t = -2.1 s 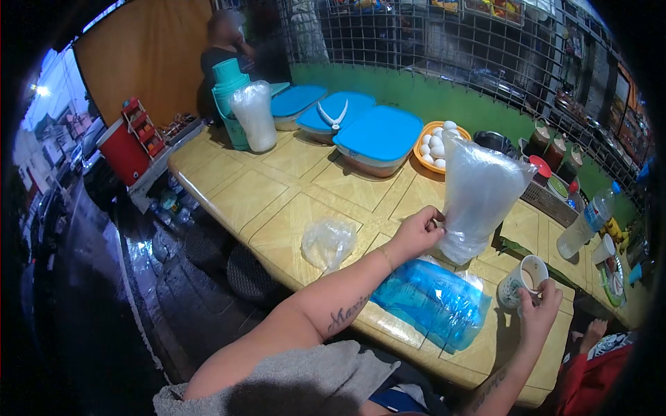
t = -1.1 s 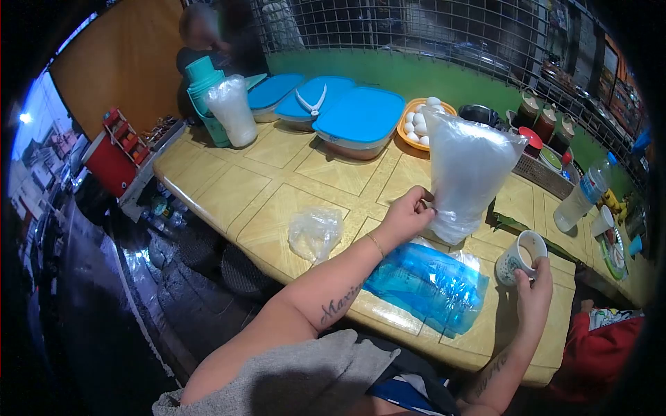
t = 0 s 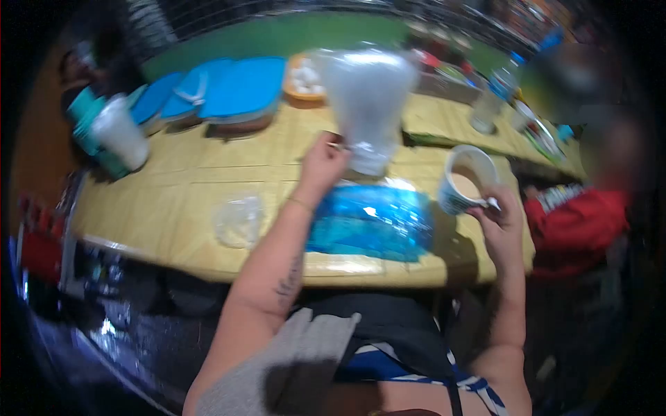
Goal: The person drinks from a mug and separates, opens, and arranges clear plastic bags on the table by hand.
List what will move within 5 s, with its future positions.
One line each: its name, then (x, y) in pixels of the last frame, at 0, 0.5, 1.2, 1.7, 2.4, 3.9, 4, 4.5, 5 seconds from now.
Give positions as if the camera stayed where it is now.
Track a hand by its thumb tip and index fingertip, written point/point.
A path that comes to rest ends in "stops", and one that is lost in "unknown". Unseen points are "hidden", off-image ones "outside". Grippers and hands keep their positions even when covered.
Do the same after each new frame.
white Starbucks mug: (466, 181) (499, 247) (493, 297) (514, 277) (485, 167) (456, 158) stops
left hand: (347, 153)/(339, 143) (346, 153)/(341, 144) (346, 154)/(341, 145) (346, 153)/(341, 144) (345, 152)/(341, 143) (378, 191)/(375, 180) (377, 193)/(376, 182) (376, 195)/(375, 181) (388, 186)/(383, 158)
right hand: (471, 210)/(482, 196) (516, 280)/(534, 252) (529, 410)/(551, 338) (530, 346)/(546, 296) (491, 197)/(504, 179) (403, 199)/(399, 184) (405, 199)/(402, 185) (404, 186)/(406, 178) (401, 187)/(398, 160)

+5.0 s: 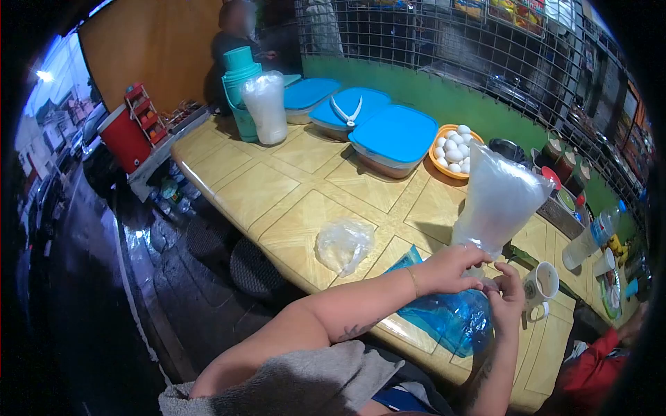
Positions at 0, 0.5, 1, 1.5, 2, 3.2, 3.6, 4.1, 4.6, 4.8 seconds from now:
blue plastic wrapper: (451, 314) (449, 313) (451, 313) (452, 311) (451, 312) (442, 304) (432, 292) (430, 290) (443, 301) (443, 301)
clear plastic bag: (485, 283) (485, 284) (487, 285) (481, 283) (478, 281) (473, 267) (450, 241) (472, 226) (483, 284) (486, 281)
left hand: (479, 287)/(487, 262) (476, 285)/(474, 277) (481, 279)/(480, 270) (476, 278)/(476, 274) (478, 269)/(475, 265) (470, 250)/(474, 249) (421, 187)/(415, 183) (490, 181)/(480, 168) (527, 266)/(525, 260) (537, 261)/(531, 253)
right hand: (487, 291)/(496, 268) (486, 288)/(494, 270) (491, 282)/(494, 284) (484, 284)/(488, 282) (483, 290)/(494, 289) (477, 304)/(478, 289) (481, 302)/(483, 290) (479, 302)/(485, 280) (497, 295)/(540, 241) (534, 271)/(548, 227)

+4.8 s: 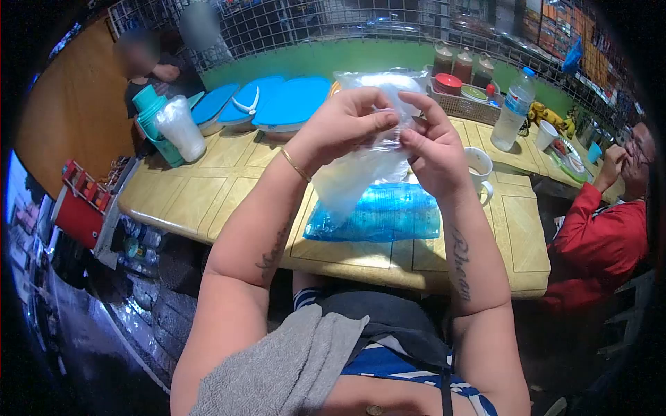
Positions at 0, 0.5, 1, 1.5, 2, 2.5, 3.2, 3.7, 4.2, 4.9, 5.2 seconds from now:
clear plastic bag: (364, 161) (377, 184) (379, 183) (381, 192) (400, 198) (369, 87) (380, 91) (384, 111) (387, 114) stops
left hand: (398, 122)/(396, 121) (363, 152)/(353, 149) (361, 149)/(354, 130) (379, 140)/(373, 135) (389, 156)/(389, 146) (309, 48)/(325, 31) (356, 115)/(358, 108) (359, 144)/(359, 131) (358, 150)/(360, 142) (360, 156)/(363, 147) (361, 155)/(365, 146)
right hand: (407, 133)/(404, 95) (427, 131)/(413, 115) (412, 143)/(404, 118) (405, 152)/(412, 129) (426, 146)/(417, 114) (443, 57)/(441, 36) (431, 117)/(413, 112) (407, 152)/(408, 139) (415, 164)/(414, 157) (413, 173)/(411, 169) (416, 172)/(413, 167)

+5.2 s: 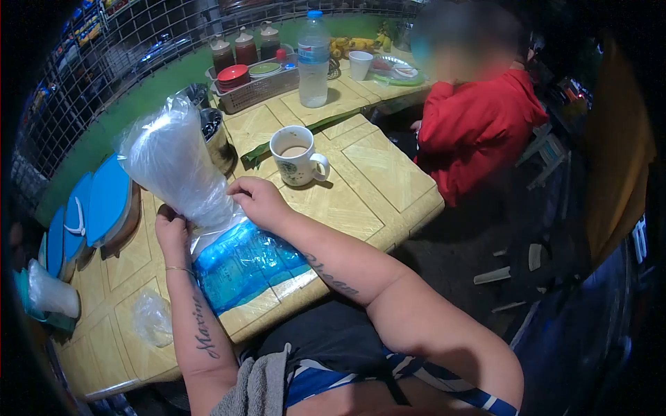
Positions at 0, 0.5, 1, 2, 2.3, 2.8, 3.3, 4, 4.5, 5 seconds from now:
clear plastic bag: (177, 161) (176, 161) (174, 160) (180, 162) (180, 164) (160, 155) stops
clear plastic bag: hidden hidden hidden hidden (231, 218) (219, 226) (222, 210) (218, 207) (218, 213) (213, 209)
left hand: (182, 213)/(181, 202) (183, 213)/(182, 199) (183, 213)/(182, 200) (184, 216)/(182, 204) (182, 217)/(182, 205) (154, 203)/(150, 200) (212, 210)/(197, 193) (194, 202)/(190, 213) (191, 204)/(193, 207) (182, 201)/(185, 207)
right hand: (236, 197)/(231, 194) (233, 200)/(230, 191) (231, 198)/(228, 191) (239, 188)/(238, 186) (245, 186)/(249, 180) (237, 208)/(241, 203) (239, 172)/(241, 173) (240, 181)/(241, 177) (237, 184)/(242, 177) (238, 175)/(232, 173)

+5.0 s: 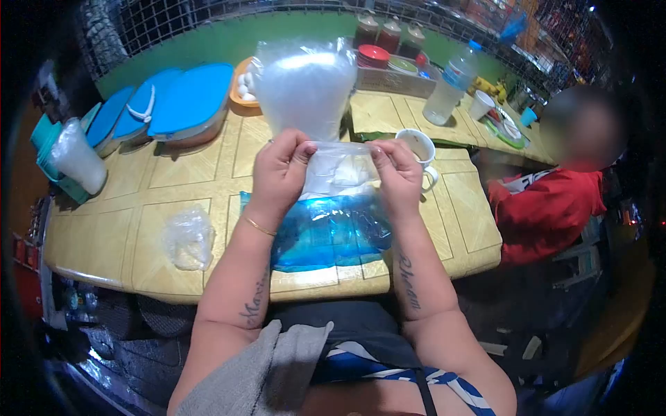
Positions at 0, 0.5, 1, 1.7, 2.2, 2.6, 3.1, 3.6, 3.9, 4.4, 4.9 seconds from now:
blue plastic wrapper: (328, 232) (328, 232) (328, 232) (328, 232) (328, 232) (328, 232) (248, 263) (381, 201) (357, 203) (309, 246) (296, 229)
clear plastic bag: (339, 170) (347, 167) (287, 73) (297, 104) (308, 104) stops
small crumpled clear plastic bag: (189, 238) (189, 238) (189, 238) (189, 238) (189, 238) (189, 238) (189, 238) (189, 238) (189, 238) (189, 238) (159, 198)
left hand: (314, 145)/(309, 152) (256, 134)/(304, 150) (231, 48)/(246, 30) (275, 131)/(275, 111) (283, 144)/(278, 136) (253, 123)/(249, 116) (176, 101)/(173, 101) (351, 313)/(307, 206) (382, 292)/(361, 231) (234, 263)/(215, 226) (158, 220)/(158, 213)
right hand: (374, 151)/(370, 147) (396, 116)/(380, 117) (377, 35)/(371, 26) (344, 117)/(348, 104) (333, 141)/(326, 126) (331, 163)/(337, 154) (291, 303)/(281, 297) (447, 207)/(443, 213) (404, 223)/(399, 228) (346, 283)/(329, 285) (314, 266)/(309, 221)

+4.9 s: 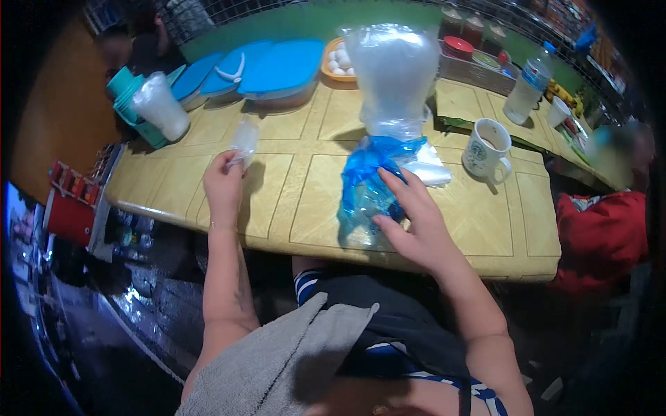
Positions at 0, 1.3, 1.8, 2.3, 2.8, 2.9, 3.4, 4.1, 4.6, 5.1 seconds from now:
blue plastic wrapper: (373, 185) (355, 149) (298, 177) (327, 169) (303, 155) stops
flat stack of clear plastic bags: (425, 170) (425, 170) (385, 169) (367, 124) (376, 175) (369, 176) (373, 176) (371, 179) (375, 173) (386, 173)
left hand: (239, 160)/(241, 154) (340, 217)/(331, 196) (296, 192)/(294, 189) (371, 197)/(364, 188) (331, 187)/(329, 175) (341, 185)/(338, 169) (335, 192)/(331, 192) (338, 198)/(334, 191) (362, 188)/(362, 185) (359, 167)/(354, 163)
right hand: (383, 219)/(386, 173) (364, 221)/(358, 207) (403, 176)/(397, 162) (409, 152)/(403, 129) (359, 205)/(353, 186) (374, 186)/(375, 175) (379, 194)/(380, 174) (384, 176)/(388, 172) (373, 200)/(382, 183) (403, 167)/(403, 162)

